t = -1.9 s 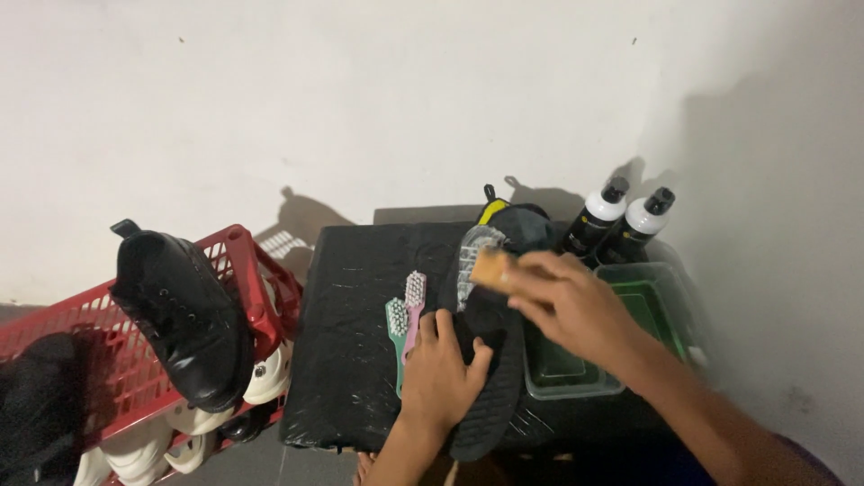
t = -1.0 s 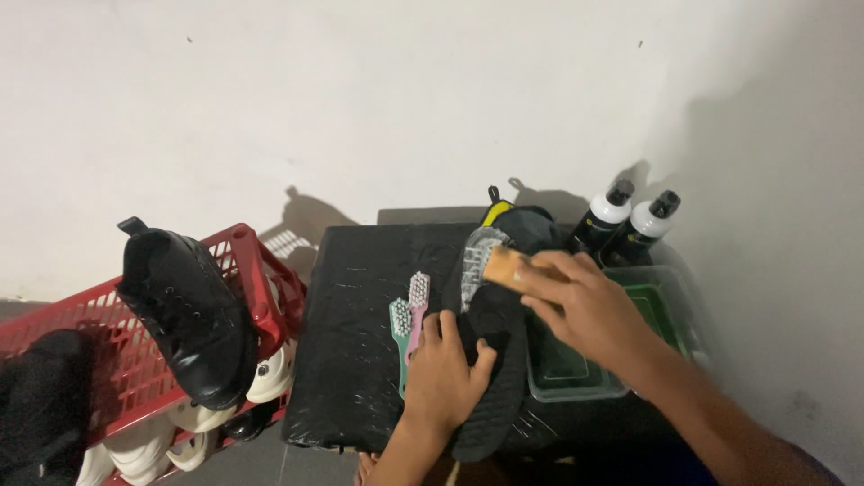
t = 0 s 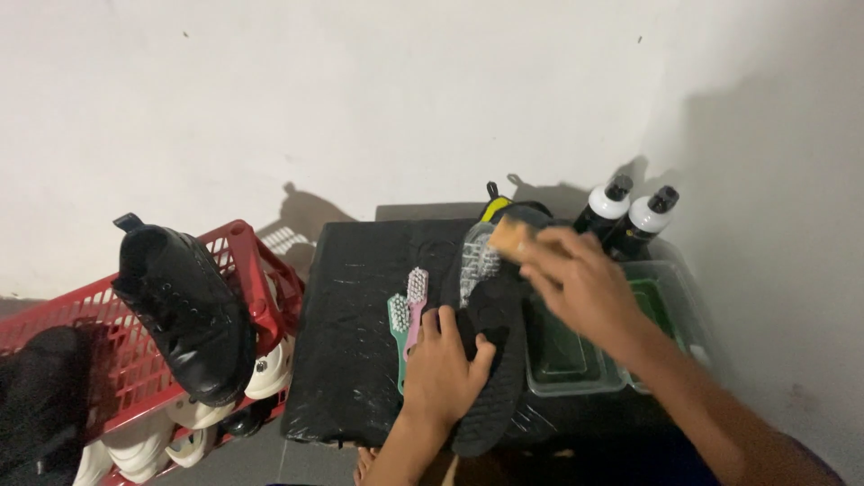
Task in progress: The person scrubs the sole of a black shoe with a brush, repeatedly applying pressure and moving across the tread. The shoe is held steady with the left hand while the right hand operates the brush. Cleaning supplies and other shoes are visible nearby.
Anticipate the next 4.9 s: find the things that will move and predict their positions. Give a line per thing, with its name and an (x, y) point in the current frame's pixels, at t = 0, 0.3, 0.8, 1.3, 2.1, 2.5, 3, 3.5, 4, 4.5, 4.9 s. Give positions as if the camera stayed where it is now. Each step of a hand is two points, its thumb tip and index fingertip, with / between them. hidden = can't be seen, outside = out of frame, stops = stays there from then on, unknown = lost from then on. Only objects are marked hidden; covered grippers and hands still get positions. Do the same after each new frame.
wooden scrub brush: (524, 247) (525, 242) (517, 252) (521, 234) (497, 245) (495, 245) (488, 272) (491, 277) (489, 282) (499, 276) (504, 283)
right hand: (531, 276)/(520, 239) (533, 267)/(523, 227) (521, 283)/(516, 239) (519, 257)/(516, 213) (505, 267)/(497, 221) (500, 273)/(492, 232) (498, 300)/(486, 267) (502, 303)/(488, 270) (502, 303)/(486, 277) (510, 299)/(498, 273) (519, 307)/(504, 286)

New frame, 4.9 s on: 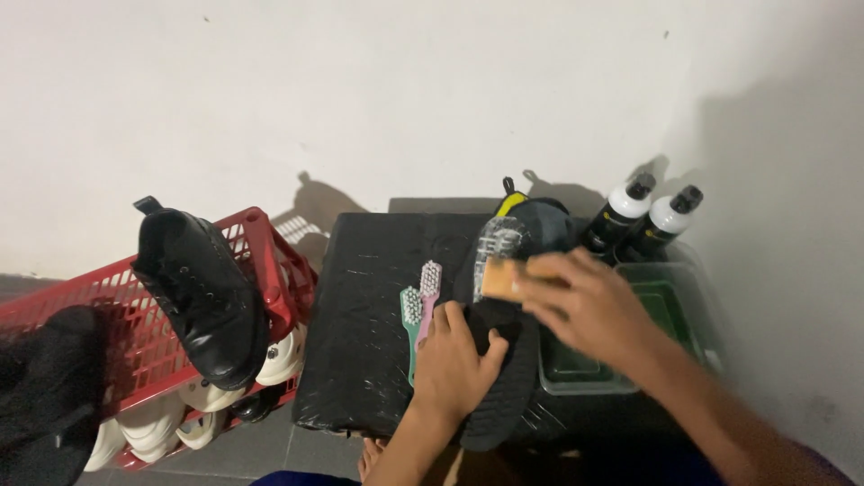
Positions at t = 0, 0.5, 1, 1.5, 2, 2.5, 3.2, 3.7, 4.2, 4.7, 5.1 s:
wooden scrub brush: (518, 282) (524, 269) (515, 275) (505, 267) (510, 252) (518, 257) (513, 287) (526, 271) (530, 265) (523, 280) (539, 240)
right hand: (533, 307)/(518, 285) (538, 290)/(523, 265) (527, 302)/(510, 278) (514, 295)/(504, 262) (516, 281)/(502, 253) (527, 280)/(518, 254) (524, 309)/(513, 295) (540, 298)/(525, 281) (545, 288)/(529, 274) (536, 308)/(521, 278) (545, 268)/(536, 227)

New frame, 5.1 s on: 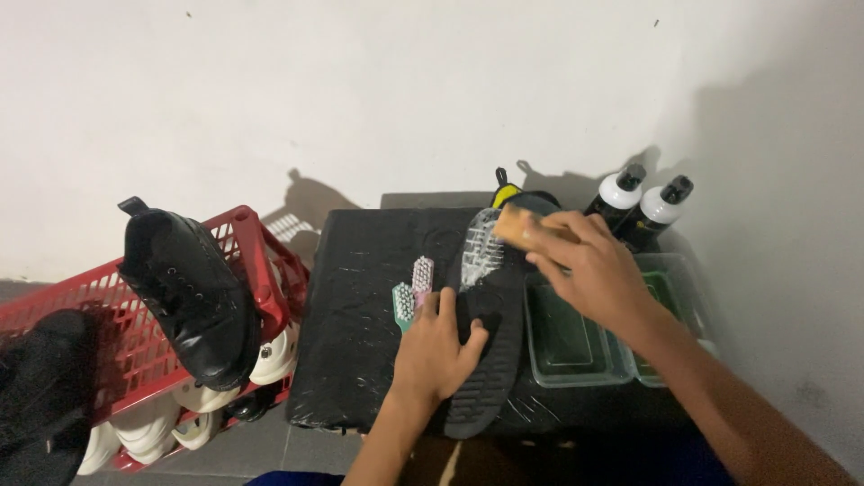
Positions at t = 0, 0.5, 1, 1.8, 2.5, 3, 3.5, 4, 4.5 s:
wooden scrub brush: (529, 234) (511, 225) (503, 222) (508, 235) (522, 236) (541, 226) (533, 251) (529, 272) (533, 279)
right hand: (536, 261)/(526, 221) (516, 251)/(510, 207) (513, 251)/(498, 210) (517, 267)/(501, 232) (532, 264)/(520, 222) (553, 256)/(541, 216) (547, 279)/(533, 245) (546, 301)/(527, 269) (543, 314)/(530, 271)

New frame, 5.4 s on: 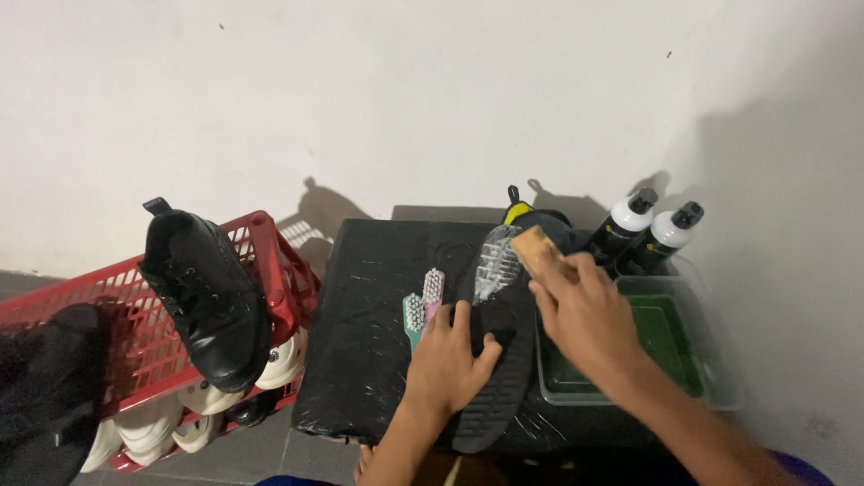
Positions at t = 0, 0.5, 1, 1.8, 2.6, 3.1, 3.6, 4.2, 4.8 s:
wooden scrub brush: (541, 259) (530, 261) (527, 262) (531, 248) (518, 265) (505, 266) (510, 262) stops
right hand: (536, 290)/(540, 250) (526, 292)/(527, 254) (524, 299)/(524, 260) (534, 279)/(531, 239) (526, 298)/(511, 250) (510, 295)/(501, 256) (518, 294)/(505, 248) (521, 298)/(507, 256) (519, 298)/(512, 254)

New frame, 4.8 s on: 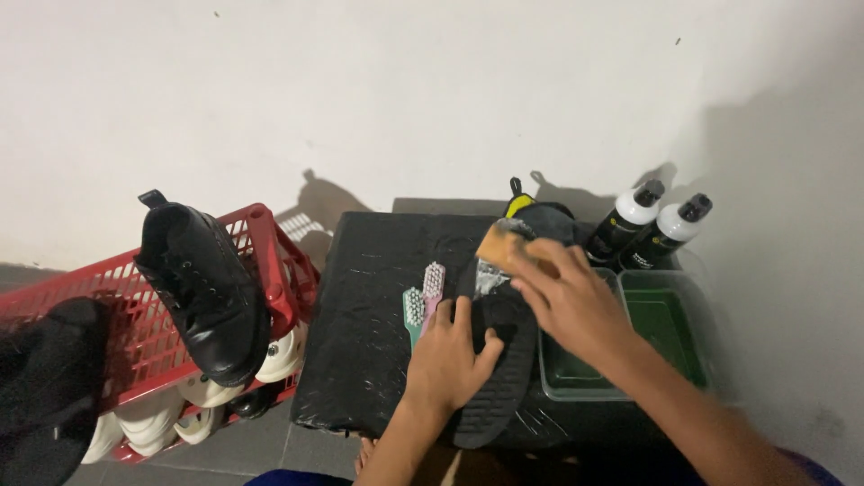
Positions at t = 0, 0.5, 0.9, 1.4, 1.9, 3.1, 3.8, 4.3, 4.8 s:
wooden scrub brush: (510, 255) (525, 232) (507, 255) (520, 239) (518, 236) (522, 238) (513, 264) (529, 240) (517, 256)
right hand: (517, 290)/(510, 246) (530, 264)/(526, 224) (517, 286)/(506, 254) (526, 271)/(514, 227) (523, 265)/(517, 223) (527, 267)/(520, 230) (521, 298)/(512, 259) (536, 271)/(529, 235) (527, 287)/(512, 250)

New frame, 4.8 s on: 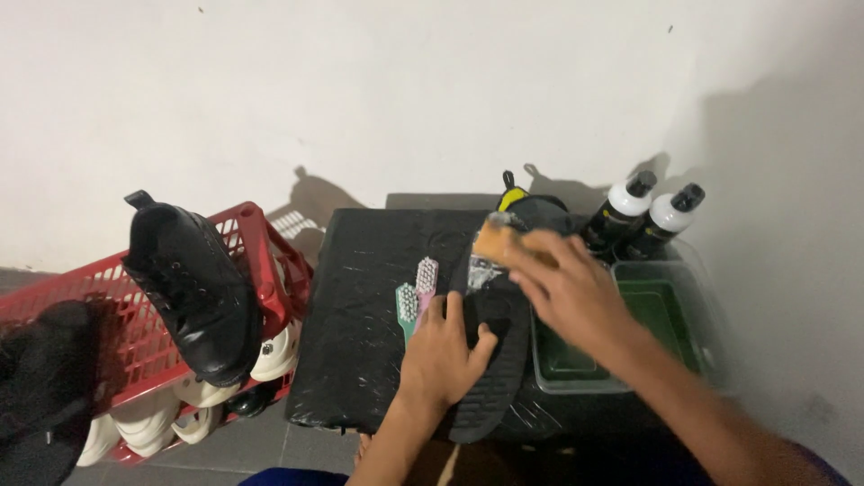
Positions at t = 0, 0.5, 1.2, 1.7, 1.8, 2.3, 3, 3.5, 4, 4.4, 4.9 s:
wooden scrub brush: (508, 250) (509, 247) (508, 248) (508, 239) (505, 233) (506, 254) (524, 239) (513, 261) (522, 243) (509, 268) (527, 231)
right hand: (518, 281)/(503, 244) (518, 280)/(503, 242) (517, 279)/(506, 245) (516, 269)/(504, 235) (517, 263)/(498, 226) (516, 283)/(504, 252) (532, 272)/(522, 235) (525, 290)/(510, 260) (529, 275)/(518, 238) (522, 300)/(505, 267) (531, 263)/(523, 218)

